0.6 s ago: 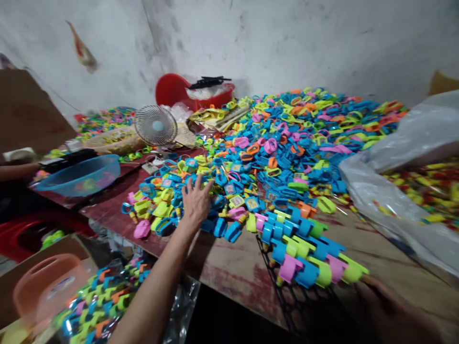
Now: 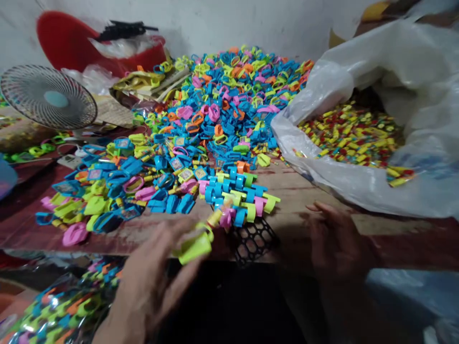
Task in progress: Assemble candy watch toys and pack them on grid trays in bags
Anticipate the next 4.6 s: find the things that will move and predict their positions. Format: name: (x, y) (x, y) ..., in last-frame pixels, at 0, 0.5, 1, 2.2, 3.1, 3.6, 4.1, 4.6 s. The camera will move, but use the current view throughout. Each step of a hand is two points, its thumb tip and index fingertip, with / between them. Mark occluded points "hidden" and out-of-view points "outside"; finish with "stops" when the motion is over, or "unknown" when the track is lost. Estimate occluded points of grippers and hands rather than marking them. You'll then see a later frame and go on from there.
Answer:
black grid tray with toy watches: (240, 210) (240, 210) (237, 205) (230, 207) (235, 207) (237, 203) (243, 215) (243, 215)
yellow-green candy watch: (196, 245) (246, 275) (265, 246) (233, 237) stops
blue candy watch: hidden hidden hidden (163, 205) (163, 205) (162, 185) (215, 207) (311, 246)
left hand: (198, 245)/(196, 222) (234, 289)/(227, 239) (235, 252)/(222, 222) (224, 254)/(216, 225) (167, 200)/(158, 183) (162, 175)/(164, 171) (225, 228)/(241, 203) (273, 285)/(259, 210)
right hand: (303, 224)/(304, 203) (265, 267)/(258, 264) (243, 247)/(238, 242) (236, 242)/(231, 240) (243, 252)/(238, 238) (251, 243)/(239, 240) (293, 260)/(295, 230) (294, 253)/(282, 240)

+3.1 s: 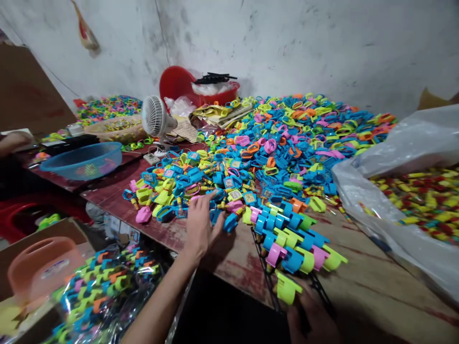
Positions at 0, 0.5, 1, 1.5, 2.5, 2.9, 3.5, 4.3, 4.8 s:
black grid tray with toy watches: (288, 247) (294, 243) (337, 259) (337, 259) (308, 256) (302, 250) (304, 247) (307, 244) (308, 246)
blue candy watch: (214, 215) (216, 198) (266, 237) (401, 341) (304, 291) (299, 283) (293, 276) (295, 270) (299, 274)
left hand: (224, 214)/(221, 197) (220, 190)/(221, 187) (317, 264)/(333, 246) outside/(338, 261) (298, 285)/(297, 251) (302, 289)/(298, 251) (302, 274)/(296, 250) (299, 270)/(267, 228) (313, 289)/(282, 229)
right hand: (289, 302)/(285, 283) (303, 296)/(291, 285) (388, 339)/(403, 300) (374, 336)/(352, 312) (295, 291)/(288, 290) (292, 290)/(284, 277) (291, 286)/(282, 276) (290, 283)/(283, 268) (327, 298)/(323, 281)

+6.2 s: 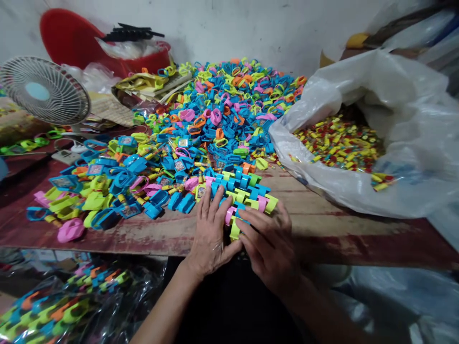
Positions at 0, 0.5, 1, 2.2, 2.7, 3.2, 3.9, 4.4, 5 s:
black grid tray with toy watches: (242, 201) (241, 197) (237, 203) (240, 210) (256, 207) (245, 205) stops
blue candy watch: (175, 201) (175, 201) (175, 201) hidden (287, 216) (280, 239) (263, 226) (260, 223) (259, 226)
left hand: (244, 234)/(234, 197) (245, 231)/(252, 204) (242, 234)/(250, 215) (240, 231)/(247, 209) (247, 228)/(256, 211) (245, 229)/(253, 215) (250, 231)/(258, 209) (261, 225)/(261, 208) (265, 225)/(256, 212)
right hand: (246, 234)/(235, 224) (254, 235)/(240, 228) (116, 215)/(117, 214) unknown

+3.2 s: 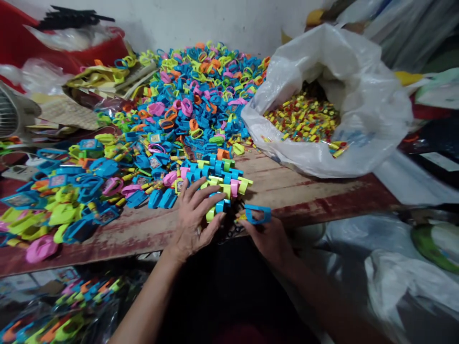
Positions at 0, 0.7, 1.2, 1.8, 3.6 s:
blue candy watch: (257, 215) (240, 207) (237, 205) (235, 207) (231, 189)
pink candy watch: (170, 179) (170, 179) (170, 179) (170, 179) (161, 171)
left hand: (220, 211)/(225, 198) (224, 212)/(228, 191) (233, 205)/(231, 190) (237, 204)/(228, 194) (234, 190)/(222, 167)
right hand: (242, 221)/(239, 222) (234, 215)/(230, 214) (236, 216)/(228, 210) (232, 216)/(226, 214) (166, 176)/(164, 179)

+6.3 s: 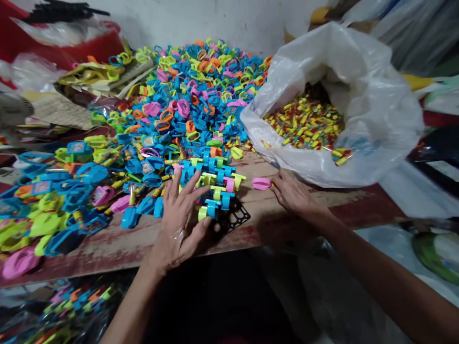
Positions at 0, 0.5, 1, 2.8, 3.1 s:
pink candy watch: (262, 183) (262, 203) (246, 228) (211, 227) (211, 227)
yellow-green candy watch: hidden hidden hidden (25, 233) outside
left hand: (209, 213)/(212, 187) (230, 203)/(230, 172) (177, 227)/(184, 220) (59, 234)/(64, 228) (25, 238)/(21, 231)
right hand: (274, 185)/(273, 185) (253, 209)/(254, 216) (228, 233)/(227, 232) unknown

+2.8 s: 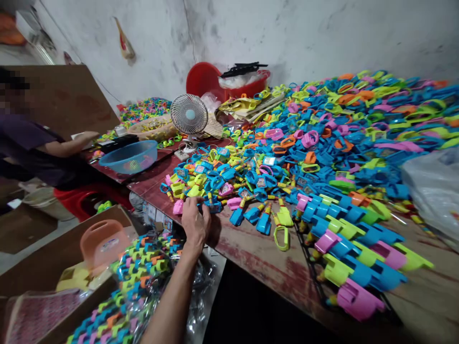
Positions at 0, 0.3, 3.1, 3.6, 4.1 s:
black grid tray with toy watches: (351, 253) (351, 253) (351, 253) (351, 253) (349, 241)
yellow-green candy watch: (192, 194) (174, 190) outside (441, 332) (458, 320)
left hand: (203, 204)/(205, 201) (189, 196)/(189, 191) unknown

